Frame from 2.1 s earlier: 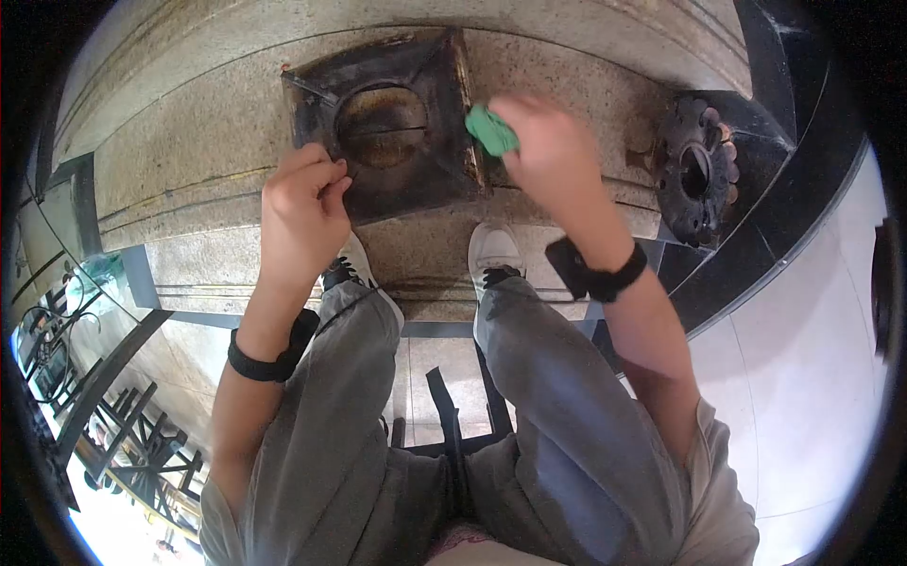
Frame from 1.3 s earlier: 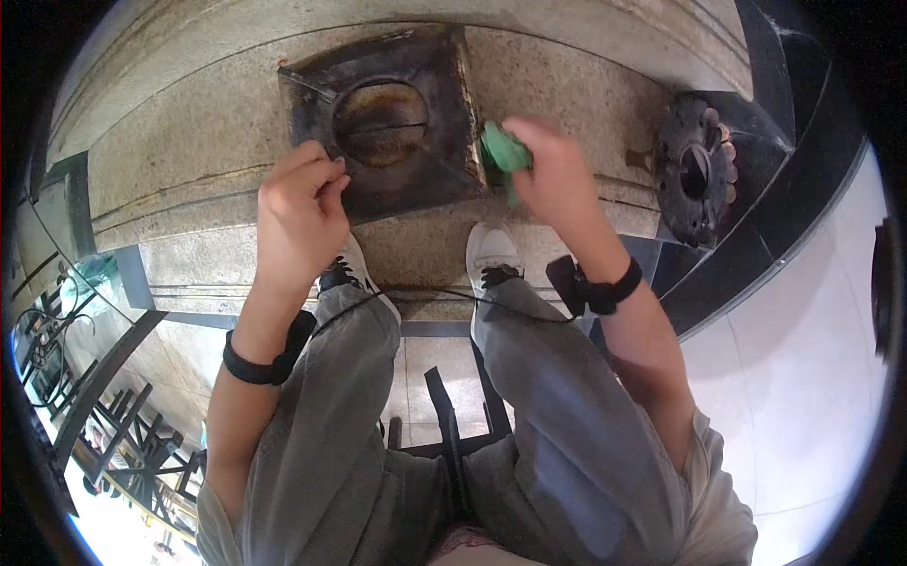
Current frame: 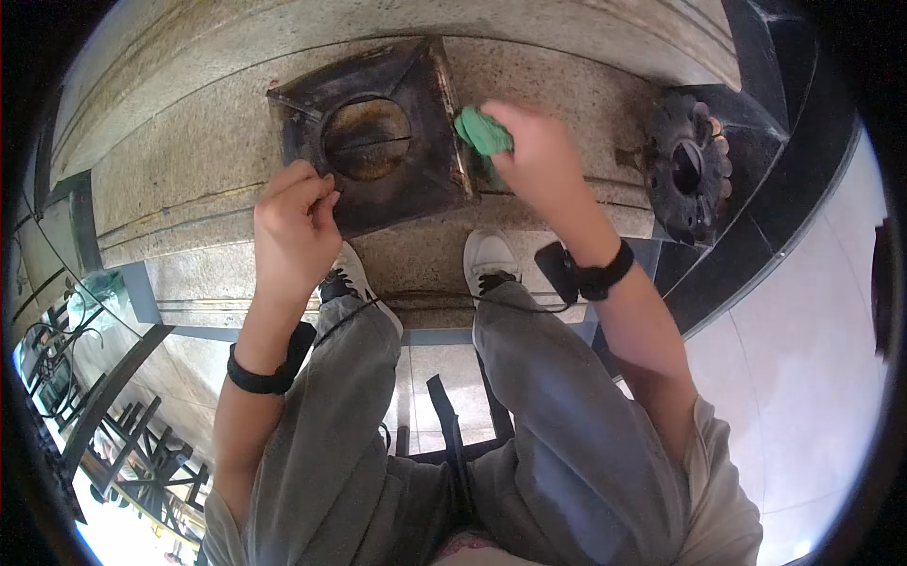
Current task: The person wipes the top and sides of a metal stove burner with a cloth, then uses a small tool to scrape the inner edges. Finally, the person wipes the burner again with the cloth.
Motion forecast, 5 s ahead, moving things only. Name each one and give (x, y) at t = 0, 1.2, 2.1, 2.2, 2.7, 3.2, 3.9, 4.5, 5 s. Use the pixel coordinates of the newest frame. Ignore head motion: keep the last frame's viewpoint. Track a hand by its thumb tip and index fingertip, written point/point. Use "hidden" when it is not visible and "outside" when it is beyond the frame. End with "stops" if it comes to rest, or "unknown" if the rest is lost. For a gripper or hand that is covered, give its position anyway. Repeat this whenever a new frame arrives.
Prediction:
green cloth: (482, 133) (474, 110) (479, 120) (481, 127) (483, 129) (479, 124) (481, 124) (535, 132) hidden
square black metal stove burner: (370, 137) (367, 139) (365, 142) (365, 143) (366, 143) (366, 144) (366, 143) (346, 142) (337, 137)
left hand: (325, 191)/(325, 183) (323, 193)/(323, 185) (323, 194)/(323, 187) (325, 195)/(324, 189) (326, 196)/(324, 188) (326, 196)/(325, 190) (322, 196)/(323, 188) (340, 223)/(337, 215) (374, 191)/(371, 188)
right hand: (498, 143)/(483, 115) (491, 119)/(478, 95) (493, 127)/(477, 99) (495, 134)/(477, 102) (494, 132)/(476, 95) (491, 123)/(473, 94) (487, 124)/(476, 94) (540, 133)/(537, 106) (500, 134)/(512, 115)

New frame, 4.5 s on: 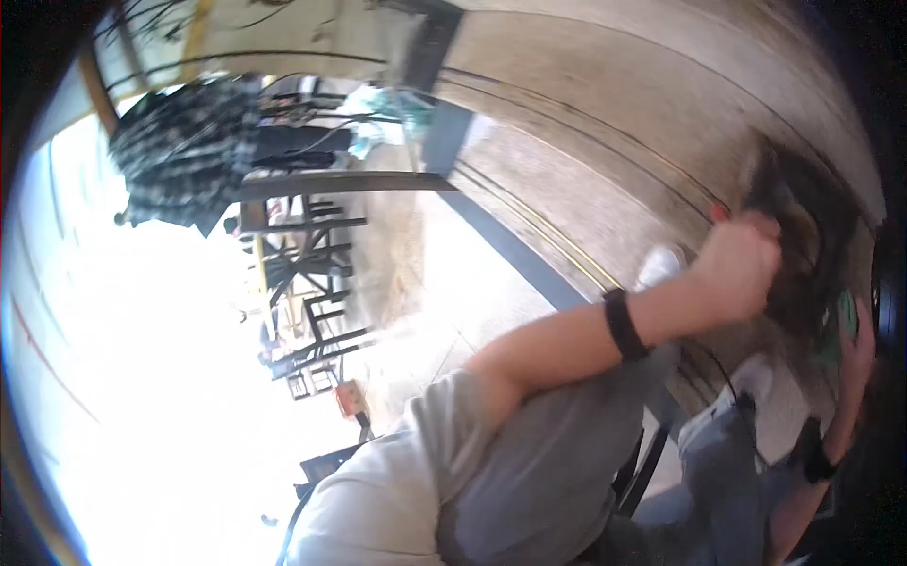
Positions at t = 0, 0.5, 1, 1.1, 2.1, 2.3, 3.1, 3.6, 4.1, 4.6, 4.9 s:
green cloth: (846, 317) hidden hidden hidden (852, 324) (850, 324) (834, 333) (834, 336) (829, 374) (826, 353) (848, 317)
square black metal stove burner: (801, 233) (799, 222) (798, 211) (798, 208) (805, 244) (807, 268) (785, 295) (796, 260) (797, 242) (799, 239) (787, 237)
left hand: (755, 281)/(757, 273) (768, 272)/(765, 265) (778, 294)/(775, 286) (778, 288)/(776, 279) (766, 270)/(767, 262) (763, 262)/(759, 259) (771, 265)/(762, 266) (775, 261)/(768, 255) (764, 260)/(767, 251) (767, 259)/(770, 249) (771, 285)/(767, 269)
right hand: (848, 322)/(858, 298) (844, 309)/(850, 297) (844, 320)/(852, 303) (847, 316)/(853, 301) (849, 319)/(854, 302) (845, 316)/(855, 297) (838, 320)/(838, 310) (840, 328)/(843, 313) (822, 369)/(830, 360) (824, 348)/(833, 337) (849, 303)/(855, 301)

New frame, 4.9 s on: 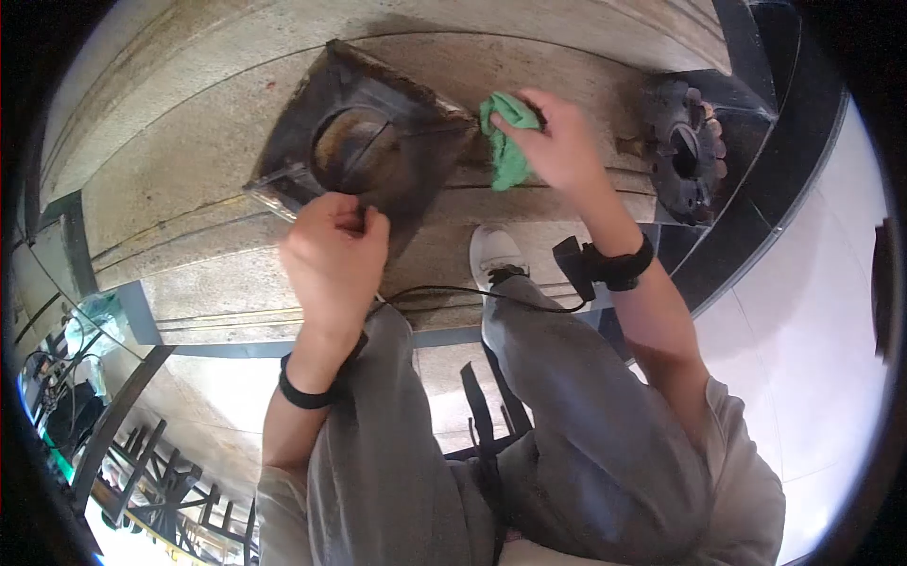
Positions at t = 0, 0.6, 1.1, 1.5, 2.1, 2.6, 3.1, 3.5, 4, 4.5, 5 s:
green cloth: (507, 130) (548, 126) (516, 153) (511, 150) (468, 109) (465, 114) (464, 154) (459, 100) (472, 138) (482, 168) (457, 80)
square black metal stove burner: (357, 151) (403, 135) (406, 134) (404, 134) (391, 150) (403, 154) (401, 149) (401, 146) (401, 141) stops
left hand: (368, 209)/(353, 202) (458, 265)/(445, 188) (320, 198)/(300, 165) (345, 210)/(332, 178) (345, 224)/(335, 206) (367, 136)/(313, 90) (363, 137)/(306, 92) (358, 134)/(304, 88) (362, 138)/(309, 92) (357, 132)/(298, 93) (355, 134)/(291, 94)
right hand: (494, 120)/(506, 108) (544, 107)/(549, 102) (512, 157)/(521, 135) (508, 153)/(514, 129) (478, 120)/(479, 92) (478, 129)/(477, 103) (486, 162)/(482, 152) (484, 108)/(480, 90) (495, 144)/(489, 131) (504, 173)/(496, 152) (475, 88)/(471, 66)

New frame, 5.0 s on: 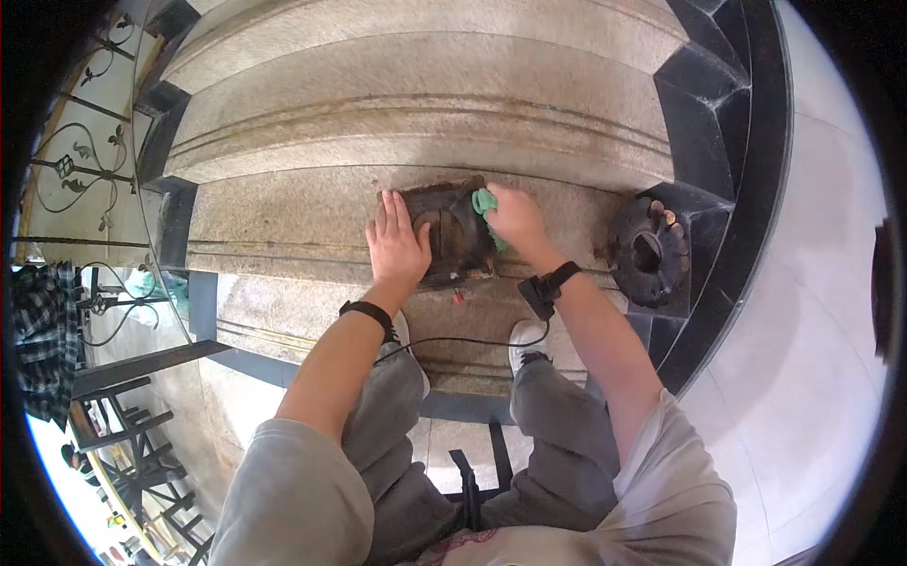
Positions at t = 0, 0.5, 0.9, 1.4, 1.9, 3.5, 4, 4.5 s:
green cloth: (483, 204) (484, 207) (488, 252) (487, 242) (482, 218) hidden hidden hidden
right hand: (493, 209)/(492, 196) (496, 212)/(497, 202) (501, 258)/(495, 247) (499, 246)/(493, 235) (494, 220)/(491, 213) (495, 227)/(499, 223) unknown

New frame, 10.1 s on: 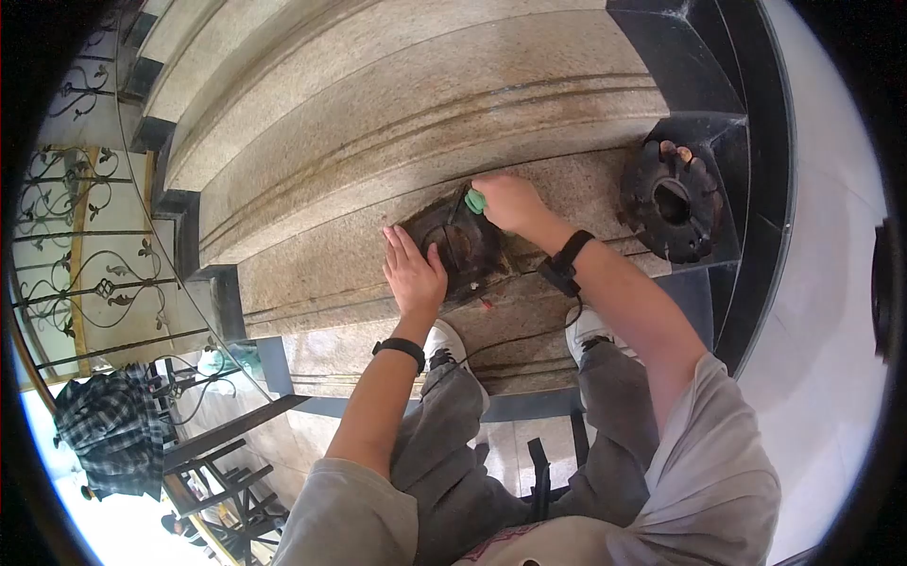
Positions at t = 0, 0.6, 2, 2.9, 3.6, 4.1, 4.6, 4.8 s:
green cloth: (475, 201) (500, 249) (467, 202) (463, 202) (472, 222) (478, 227) (470, 217) (465, 201)
right hand: (489, 202)/(484, 196) (517, 251)/(506, 240) (476, 203)/(474, 200) (473, 203)/(472, 201) (481, 222)/(482, 222) (490, 227)/(489, 223) (479, 216)/(481, 215) (475, 201)/(474, 200)

